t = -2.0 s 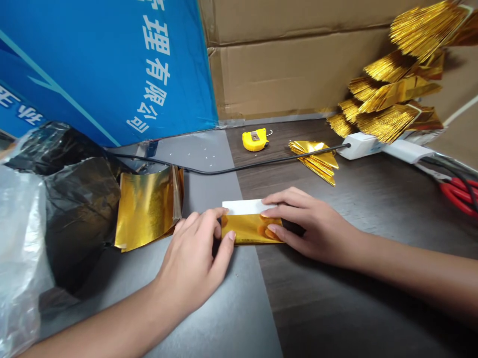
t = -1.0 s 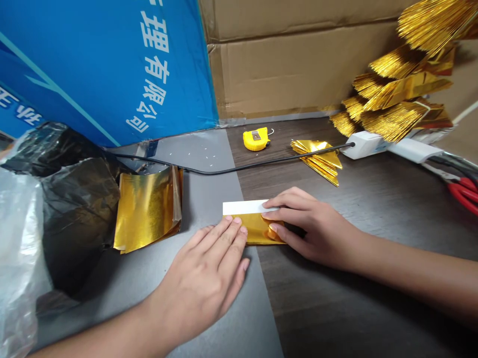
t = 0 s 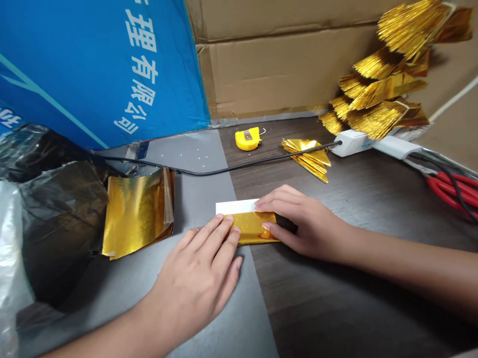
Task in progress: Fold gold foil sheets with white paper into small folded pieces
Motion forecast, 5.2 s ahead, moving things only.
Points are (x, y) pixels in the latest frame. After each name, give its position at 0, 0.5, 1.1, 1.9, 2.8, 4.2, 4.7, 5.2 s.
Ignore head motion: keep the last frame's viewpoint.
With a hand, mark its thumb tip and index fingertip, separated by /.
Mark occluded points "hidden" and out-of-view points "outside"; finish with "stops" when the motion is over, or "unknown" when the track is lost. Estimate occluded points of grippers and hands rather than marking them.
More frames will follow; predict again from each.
gold foil sheet with white backing: (246, 223) (247, 222) (248, 222) (243, 223) (256, 243) (256, 244) (251, 245) (258, 270)
left hand: (238, 257)/(240, 231) (239, 256)/(241, 230) (238, 254)/(240, 230) (243, 263)/(244, 233) (249, 284)/(260, 252) (255, 288)/(259, 253) (255, 289)/(260, 253) (234, 252)/(245, 237)
right hand: (268, 223)/(255, 216) (267, 222)/(255, 208) (268, 223)/(254, 213) (269, 271)/(245, 229) (267, 253)/(254, 247) (273, 279)/(251, 227) (273, 267)/(246, 226) (284, 269)/(244, 258)

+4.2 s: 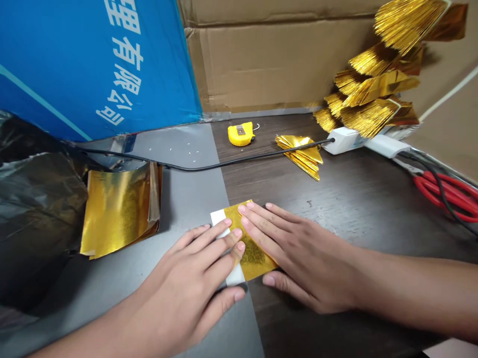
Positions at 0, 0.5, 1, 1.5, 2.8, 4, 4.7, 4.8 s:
gold foil sheet with white backing: (245, 243) (240, 244) (246, 269) (246, 272) (250, 270) (248, 264) stops
left hand: (242, 287)/(247, 251) (242, 288)/(248, 252) (221, 251)/(233, 236) (222, 252)/(234, 242) (225, 259)/(224, 258) (226, 236)/(214, 240) stops
right hand: (260, 278)/(240, 225) (261, 266)/(235, 224) (271, 268)/(232, 256) (269, 265)/(250, 275) (269, 261)/(267, 262) (259, 237)/(256, 235) (261, 233)/(256, 231) (262, 233)/(257, 232)

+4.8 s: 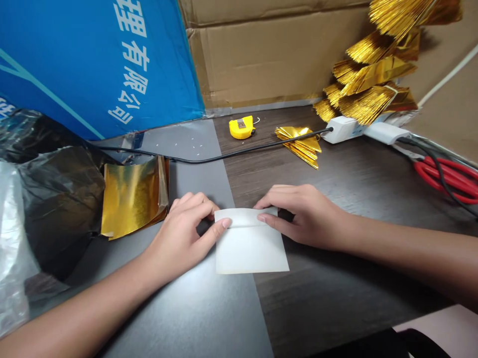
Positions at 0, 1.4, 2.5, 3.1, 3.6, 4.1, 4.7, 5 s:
gold foil sheet with white backing: (250, 242) (251, 240) (251, 238) (249, 341) (254, 226) (245, 219) (238, 209) (239, 208)
left hand: (228, 218)/(217, 224) (226, 218)/(222, 216) (221, 239)/(235, 226) (203, 211)/(211, 230) (177, 231)/(219, 215) (227, 221)/(220, 222) (229, 223)/(225, 211) (230, 225)/(225, 218)
right hand: (261, 215)/(257, 215) (263, 224)/(239, 226) (314, 200)/(296, 226) outside/(266, 335) (271, 222)/(271, 232) (257, 232)/(249, 219) (254, 226)/(250, 208) (253, 221)/(259, 208)

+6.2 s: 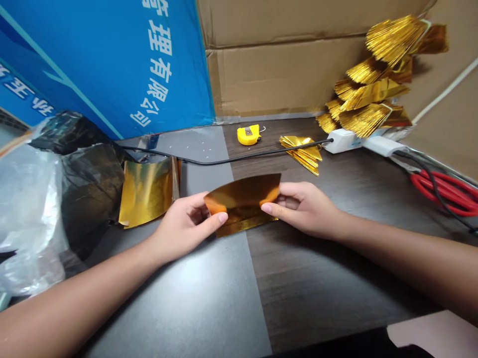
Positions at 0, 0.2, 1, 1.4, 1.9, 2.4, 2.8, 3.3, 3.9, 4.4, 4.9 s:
gold foil sheet with white backing: (244, 205) (255, 228) (255, 237) (253, 233) (253, 226) (246, 221) (243, 224) (242, 224) (242, 225) (242, 225) (247, 222)
left hand: (230, 214)/(224, 217) (226, 227)/(232, 224) (237, 257)/(242, 245) (239, 261)/(241, 255) (235, 253)/(235, 256) (229, 231)/(234, 228) (224, 231)/(234, 219) (209, 222)/(230, 224) (219, 227)/(231, 233) (221, 232)/(228, 238) (221, 232)/(228, 238)
right hand: (259, 207)/(262, 211) (272, 203)/(261, 210) (269, 233)/(256, 230) (269, 233)/(251, 232) (275, 262)/(258, 239) (263, 224)/(251, 223) (259, 222)/(248, 224) (259, 227)/(248, 227) (256, 223)/(247, 225) (257, 223)/(248, 223) (270, 212)/(255, 210)

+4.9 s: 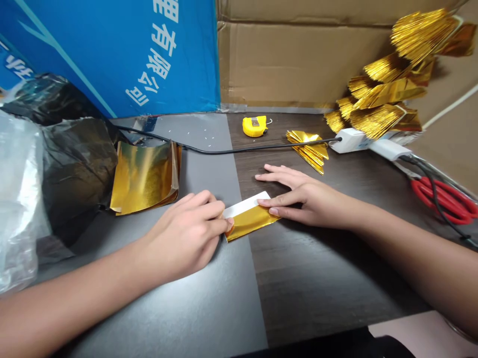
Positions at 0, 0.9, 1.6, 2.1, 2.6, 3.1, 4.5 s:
gold foil sheet with white backing: (249, 216) (257, 330) (240, 224) (230, 229) (230, 231) (229, 231) (230, 244)
left hand: (222, 225)/(228, 231) (207, 210)/(227, 220) (230, 211)/(227, 208) (226, 210)/(221, 214) (227, 214)/(222, 219) (227, 214)/(221, 219) (228, 218)/(216, 226)
right hand: (272, 208)/(257, 205) outside (232, 213)/(238, 211) (222, 223)/(235, 218) (226, 223)/(236, 223) (226, 224)/(235, 225) (228, 206)/(242, 216)

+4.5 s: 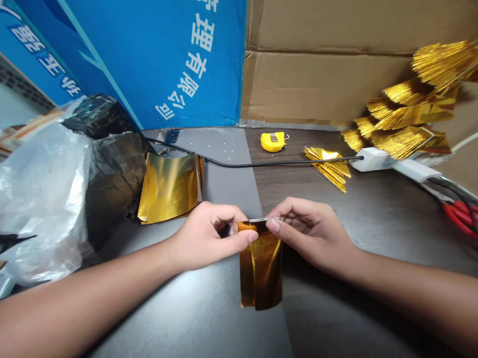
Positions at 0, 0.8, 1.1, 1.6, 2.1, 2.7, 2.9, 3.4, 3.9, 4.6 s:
gold foil sheet with white backing: (260, 263) (257, 258) (255, 239) (252, 225) (259, 241) (265, 253) (268, 247) (267, 243) (268, 245) (267, 248)
left hand: (256, 234)/(242, 241) (250, 215)/(243, 227) (246, 204)/(238, 217) (238, 198)/(231, 210) (250, 235)/(258, 238) (253, 234)/(260, 222) (248, 225)/(247, 227) (246, 229)/(247, 227) (240, 233)/(250, 232) (227, 227)/(250, 234)
right hand: (261, 223)/(270, 233) (252, 242)/(268, 250) (253, 260)/(267, 264) (262, 259)/(282, 262) (273, 233)/(255, 225) (272, 251)/(266, 254) (274, 242)/(257, 235) (275, 240)/(259, 249) stops

